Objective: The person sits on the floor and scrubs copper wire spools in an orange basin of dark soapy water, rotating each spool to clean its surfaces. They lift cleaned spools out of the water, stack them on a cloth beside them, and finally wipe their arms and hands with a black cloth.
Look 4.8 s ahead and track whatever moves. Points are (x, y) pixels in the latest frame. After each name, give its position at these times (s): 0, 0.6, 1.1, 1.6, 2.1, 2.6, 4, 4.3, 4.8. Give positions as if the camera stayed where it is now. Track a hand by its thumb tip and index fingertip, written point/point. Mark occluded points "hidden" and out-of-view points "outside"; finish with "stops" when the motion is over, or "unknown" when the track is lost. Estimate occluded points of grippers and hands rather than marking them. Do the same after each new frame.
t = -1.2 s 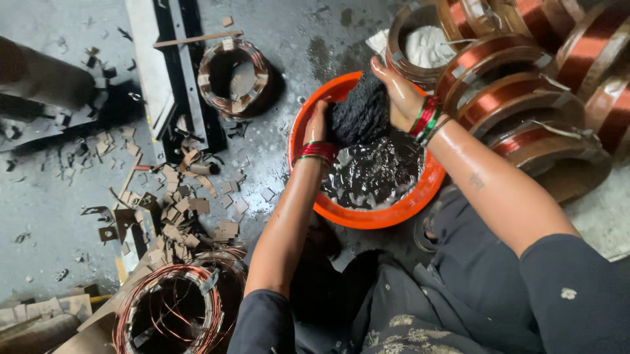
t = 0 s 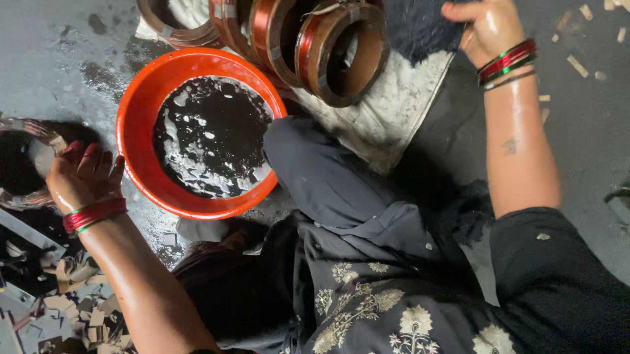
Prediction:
wet black scrubbing cloth: (423, 28) (393, 140) (393, 140) (393, 140) hidden hidden hidden hidden hidden
large black speckled cloth: (469, 211) (469, 211) (469, 215) (377, 194) (147, 143) (207, 191) (218, 184) (222, 177) (220, 176)
left hand: (66, 157)/(76, 147) (32, 173)/(45, 170) (43, 145)/(56, 140) (107, 87)/(120, 72) (173, 116)/(180, 93) (200, 168)/(190, 151) (216, 147)/(189, 128) (228, 160)/(214, 134) (234, 149)/(234, 133)
right hand: (447, 27)/(449, 5) (400, 150)/(409, 133) (432, 207)/(446, 201) (487, 31)/(520, 0) (297, 278)/(208, 266) (96, 77)/(77, 103) (251, 179)/(227, 170) (218, 163)/(196, 147) (182, 163)/(163, 147)

